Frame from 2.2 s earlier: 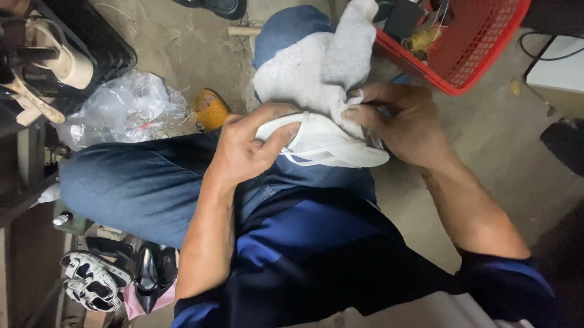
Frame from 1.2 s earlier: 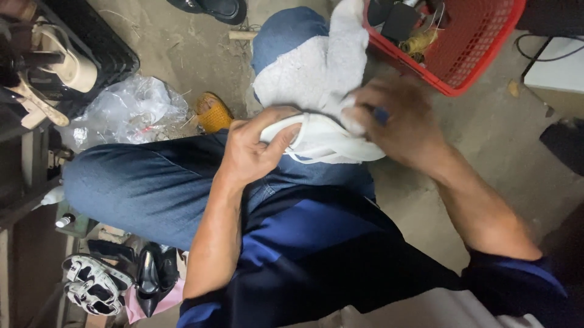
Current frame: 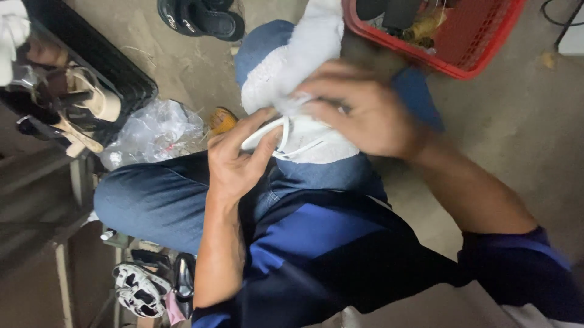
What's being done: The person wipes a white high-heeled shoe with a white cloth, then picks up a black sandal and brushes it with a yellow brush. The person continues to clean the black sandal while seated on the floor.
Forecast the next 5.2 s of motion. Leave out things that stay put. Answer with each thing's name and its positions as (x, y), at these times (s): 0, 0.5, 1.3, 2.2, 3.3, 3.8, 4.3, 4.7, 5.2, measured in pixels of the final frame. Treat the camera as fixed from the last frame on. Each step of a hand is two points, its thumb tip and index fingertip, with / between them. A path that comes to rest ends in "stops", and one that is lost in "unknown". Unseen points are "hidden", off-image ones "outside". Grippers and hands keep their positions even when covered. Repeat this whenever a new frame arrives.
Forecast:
white high-heeled sandal: (299, 133) (302, 131) (303, 116) (272, 68) (264, 68) (268, 65) (262, 63) (265, 76) (263, 78)
white cloth: (297, 64) (307, 80) (311, 56) (315, 55) (304, 50) (311, 50) (306, 45) (299, 61) (306, 61)
left hand: (278, 130)/(271, 113) (269, 126)/(263, 113) (269, 121)/(270, 101) (266, 109)/(251, 83) (239, 103)/(248, 74) (237, 101)/(248, 73) (235, 103)/(246, 71) (233, 107)/(243, 77) (230, 103)/(239, 79)
right hand: (303, 106)/(291, 94) (350, 84)/(353, 73) (348, 54)/(360, 35) (296, 103)/(289, 89) (280, 83)/(266, 75) (279, 86)/(265, 76) (279, 81)/(264, 70) (297, 93)/(283, 83) (296, 100)/(275, 95)

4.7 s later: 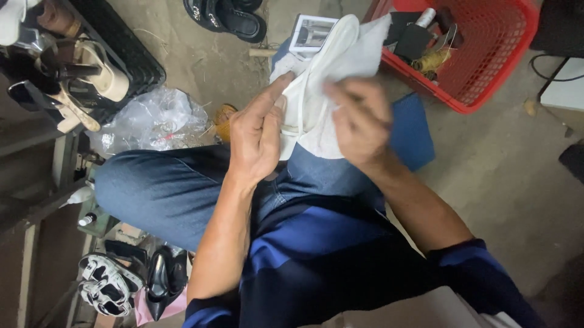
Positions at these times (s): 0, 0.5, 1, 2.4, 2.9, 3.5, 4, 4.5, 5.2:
white high-heeled sandal: (312, 77) (306, 79) (304, 86) (304, 101) (294, 107) (288, 66) (325, 78) (326, 82) (313, 85)
white cloth: (347, 68) (353, 69) (331, 85) (362, 76) (382, 84) (360, 102) (366, 122) (369, 96) (334, 104)
left hand: (275, 102)/(290, 74) (270, 98)/(280, 77) (279, 96)/(287, 74) (276, 119)/(246, 61) (259, 129)/(235, 101) (276, 134)/(234, 117) (320, 133)/(280, 103) (321, 145)/(294, 114) (310, 140)/(284, 106)
right hand: (339, 98)/(326, 87) (334, 105)/(317, 96) (322, 36)/(313, 28) (364, 117)/(338, 80) (410, 54)/(404, 13) (436, 41)/(401, 42) (366, 127)/(380, 99) (302, 155)/(319, 102) (302, 136)/(317, 83)

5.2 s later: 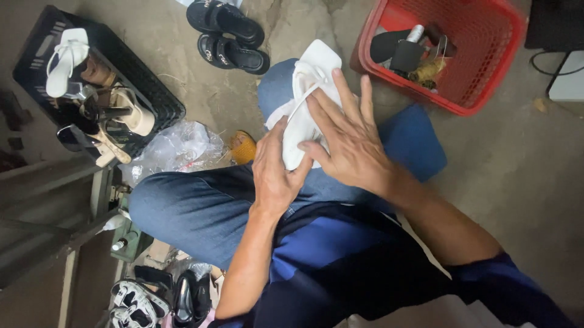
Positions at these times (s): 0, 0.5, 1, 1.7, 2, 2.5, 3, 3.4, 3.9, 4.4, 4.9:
white high-heeled sandal: (306, 100) (293, 99) (284, 107) (243, 133) (231, 125) (249, 92) (268, 74) (256, 77) (252, 78) (253, 83) (255, 86)
white cloth: (324, 114) (304, 121) (297, 128) (285, 140) (283, 126) (301, 99) (305, 79) (290, 91) (282, 88) (282, 97) (296, 111)
left hand: (308, 148)/(282, 121) (300, 149)/(269, 125) (294, 156)/(250, 129) (271, 188)/(219, 149) (245, 176)/(210, 140) (255, 121)/(232, 108) (275, 101)/(261, 100) (263, 110)/(249, 93) (260, 107)/(243, 105) (259, 107)/(244, 101) (242, 103)/(244, 95)
right hand: (299, 144)/(308, 98) (282, 140)/(300, 100) (280, 155)/(287, 116) (262, 199)/(256, 165) (289, 160)/(291, 153) (331, 66)/(341, 59) (279, 94)/(267, 79) (288, 94)/(258, 86) (284, 111)/(260, 88) (284, 109)/(265, 86) (329, 107)/(331, 101)

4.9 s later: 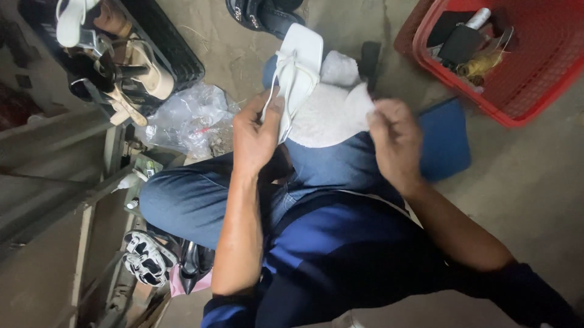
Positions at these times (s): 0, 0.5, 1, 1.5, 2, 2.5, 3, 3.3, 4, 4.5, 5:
white high-heeled sandal: (294, 80) (291, 87) (288, 87) (294, 87) (295, 89) (292, 96) (289, 95) (287, 117) (281, 116) stops
white cloth: (333, 111) (328, 93) (320, 94) (324, 94) (335, 87) (326, 99) (326, 98) (347, 94) (318, 111) (328, 118) (332, 123)
left hand: (278, 99)/(280, 88) (268, 105)/(280, 87) (271, 105)/(286, 91) (274, 105)/(290, 95) (275, 104)/(281, 93) (276, 108)/(287, 99) (271, 109)/(276, 96) (266, 130)/(268, 116) (266, 123)/(274, 123) (242, 134)/(227, 104) (253, 130)/(237, 100)
right hand: (372, 114)/(375, 107) (321, 126)/(295, 108) (309, 96)/(292, 81) (319, 105)/(302, 90) (321, 141)/(298, 117) (323, 112)/(290, 89) (331, 119)/(312, 112) (392, 64)/(390, 62) (300, 63)/(311, 53) (332, 67)/(340, 75) (313, 82)/(339, 83)

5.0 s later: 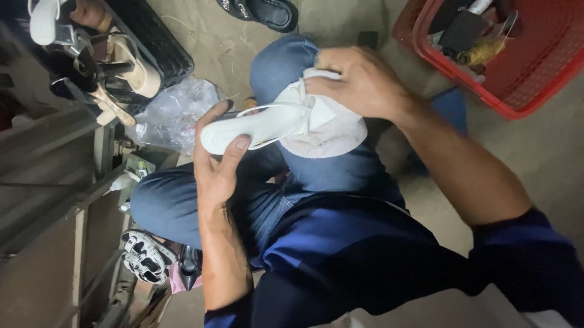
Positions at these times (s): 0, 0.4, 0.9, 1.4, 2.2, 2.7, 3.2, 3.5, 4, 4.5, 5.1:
white high-heeled sandal: (269, 123) (253, 126) (267, 111) (276, 98) (248, 92) (282, 83) (288, 90) (284, 90) (284, 88) (285, 84) (277, 89)
white cloth: (328, 126) (353, 99) (349, 106) (393, 112) (305, 109) (344, 100) (319, 87) (314, 88) (310, 97) (315, 86) (306, 82)
left hand: (244, 139)/(226, 105) (205, 142)/(196, 109) (219, 125)/(208, 116) (235, 136)/(272, 127) (214, 151)/(246, 131) (253, 132)/(277, 123) (287, 141)/(276, 115) (283, 139)/(273, 112) (279, 137)/(272, 112) (279, 139)/(276, 116) (275, 135)/(268, 114)
right hand: (307, 83)/(335, 83) (418, 27)/(407, 7) (333, 141)/(334, 128) (426, 94)/(438, 105) (333, 127)/(331, 112) (397, 60)/(395, 65) (321, 137)/(300, 98) (322, 140)/(303, 97) (318, 155)/(292, 113) (321, 150)/(298, 103) (312, 119)/(281, 87)

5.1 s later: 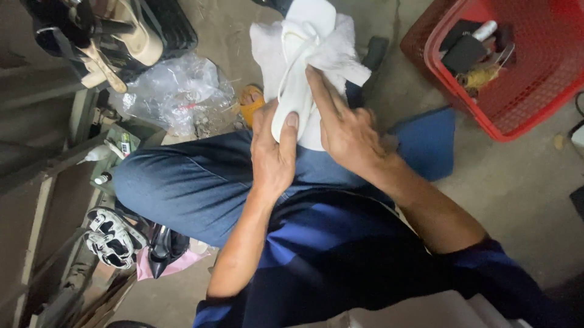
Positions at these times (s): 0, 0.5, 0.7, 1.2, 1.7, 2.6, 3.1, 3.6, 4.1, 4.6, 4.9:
white high-heeled sandal: (299, 71) (302, 76) (299, 71) (295, 83) (291, 69) (302, 72) (291, 83) (287, 73) (303, 72) (304, 85) (260, 91)
white cloth: (330, 68) (335, 75) (329, 85) (324, 51) (317, 83) (340, 87) (335, 91) (308, 120) (286, 111) (351, 115) (330, 126)
left hand: (290, 118)/(284, 97) (294, 124)/(289, 100) (285, 121)/(284, 98) (288, 122)/(285, 99) (262, 121)/(284, 100) (256, 112)/(281, 106) (228, 106)/(273, 107) (220, 103)/(265, 92) (266, 120)/(276, 104) (324, 148)/(298, 103) (320, 139)/(290, 109)
right hand: (329, 108)/(305, 70) (332, 116)/(314, 77) (328, 144)/(307, 104) (328, 94)/(290, 57) (318, 146)/(287, 114) (402, 58)/(394, 61) (382, 59)/(383, 60) (303, 170)/(314, 161) (285, 157)/(280, 127) (369, 116)/(373, 112) (358, 146)/(347, 150)

